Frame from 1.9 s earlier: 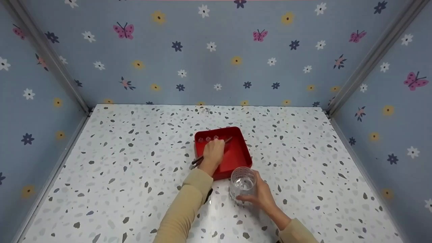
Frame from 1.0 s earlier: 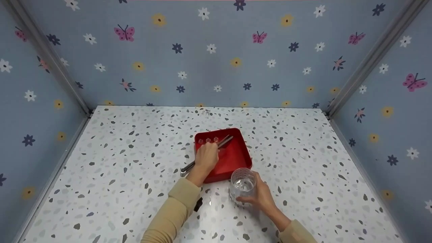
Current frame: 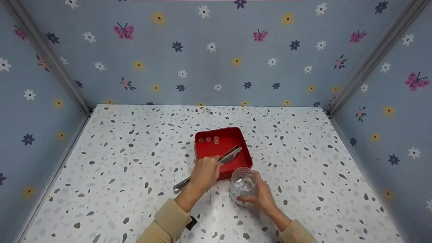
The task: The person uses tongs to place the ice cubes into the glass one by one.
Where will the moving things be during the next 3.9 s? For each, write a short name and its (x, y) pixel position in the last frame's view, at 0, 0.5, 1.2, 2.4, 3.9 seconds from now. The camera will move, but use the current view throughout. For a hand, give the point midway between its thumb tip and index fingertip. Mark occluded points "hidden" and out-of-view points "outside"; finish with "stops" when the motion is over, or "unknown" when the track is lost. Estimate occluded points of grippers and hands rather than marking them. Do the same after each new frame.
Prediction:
metal tongs: (209, 168) (212, 179) (215, 189) (209, 180) (199, 161)
clear ice cube: (238, 149) (244, 161) (246, 172) hidden hidden
left hand: (216, 161) (221, 173) (224, 182) (217, 170) (205, 153)

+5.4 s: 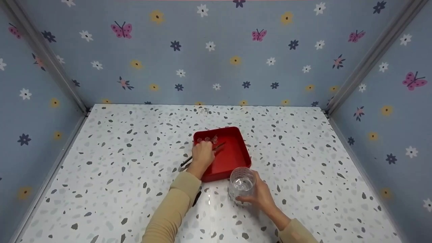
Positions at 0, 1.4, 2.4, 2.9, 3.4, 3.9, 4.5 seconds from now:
metal tongs: (200, 153) (200, 152) (200, 151) (202, 152) (205, 156) (208, 166) (211, 177)
clear ice cube: (215, 142) (215, 142) (218, 141) (224, 139) (231, 142) (238, 150) (244, 161)
left hand: (207, 147) (204, 143) (205, 144) (208, 145) (211, 149) (215, 158) (219, 170)

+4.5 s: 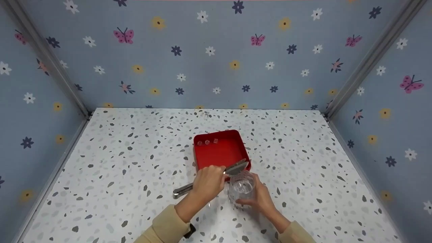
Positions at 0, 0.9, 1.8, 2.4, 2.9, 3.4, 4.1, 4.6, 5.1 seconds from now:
metal tongs: (211, 179) (216, 186) (210, 176) (206, 169) (203, 166) (203, 160) (201, 156) stops
clear ice cube: (244, 163) (248, 171) hidden hidden hidden hidden hidden hidden hidden
left hand: (219, 172) (226, 178) (219, 166) (213, 160) (210, 157) (209, 154) (207, 149) (207, 146) (209, 144)

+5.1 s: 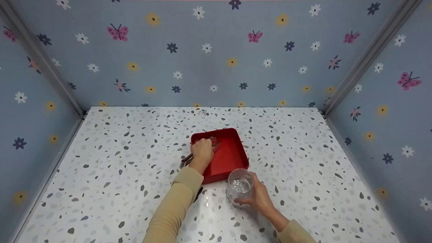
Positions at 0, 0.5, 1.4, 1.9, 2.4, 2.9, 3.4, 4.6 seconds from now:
metal tongs: (200, 153) (200, 151) (198, 150) (197, 151) (196, 149) (197, 153) (199, 161) (207, 182)
clear ice cube: (213, 139) (214, 139) (213, 138) (214, 137) (215, 137) (220, 138) (228, 146) (242, 168)
left hand: (206, 143) (204, 140) (204, 140) (201, 141) (202, 140) (204, 145) (207, 155) (217, 177)

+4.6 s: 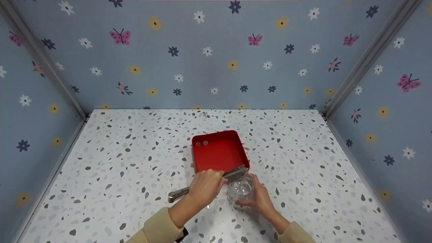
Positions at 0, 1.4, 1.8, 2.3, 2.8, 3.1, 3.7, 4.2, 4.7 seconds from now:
metal tongs: (208, 184) (203, 178) (198, 175) (194, 170) (192, 165) (193, 162) (191, 158) (192, 156) (193, 155)
left hand: (217, 178) (213, 169) (208, 164) (202, 160) (200, 158) (200, 155) (197, 151) (197, 148) (197, 145)

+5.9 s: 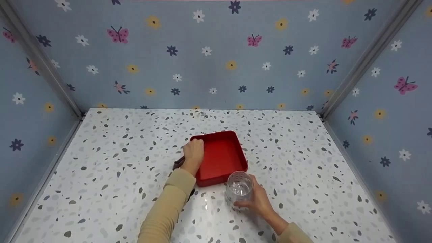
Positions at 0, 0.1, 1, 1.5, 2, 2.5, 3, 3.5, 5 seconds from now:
metal tongs: (190, 153) (190, 153) (188, 154) (187, 154) (190, 158) (194, 167) (199, 178) (204, 186) (199, 180)
clear ice cube: hidden hidden (204, 142) (208, 140) (215, 141) (226, 149) (235, 160) (240, 170) hidden
left hand: (195, 142) (195, 142) (193, 144) (194, 146) (197, 149) (203, 159) (210, 171) (214, 180) (208, 169)

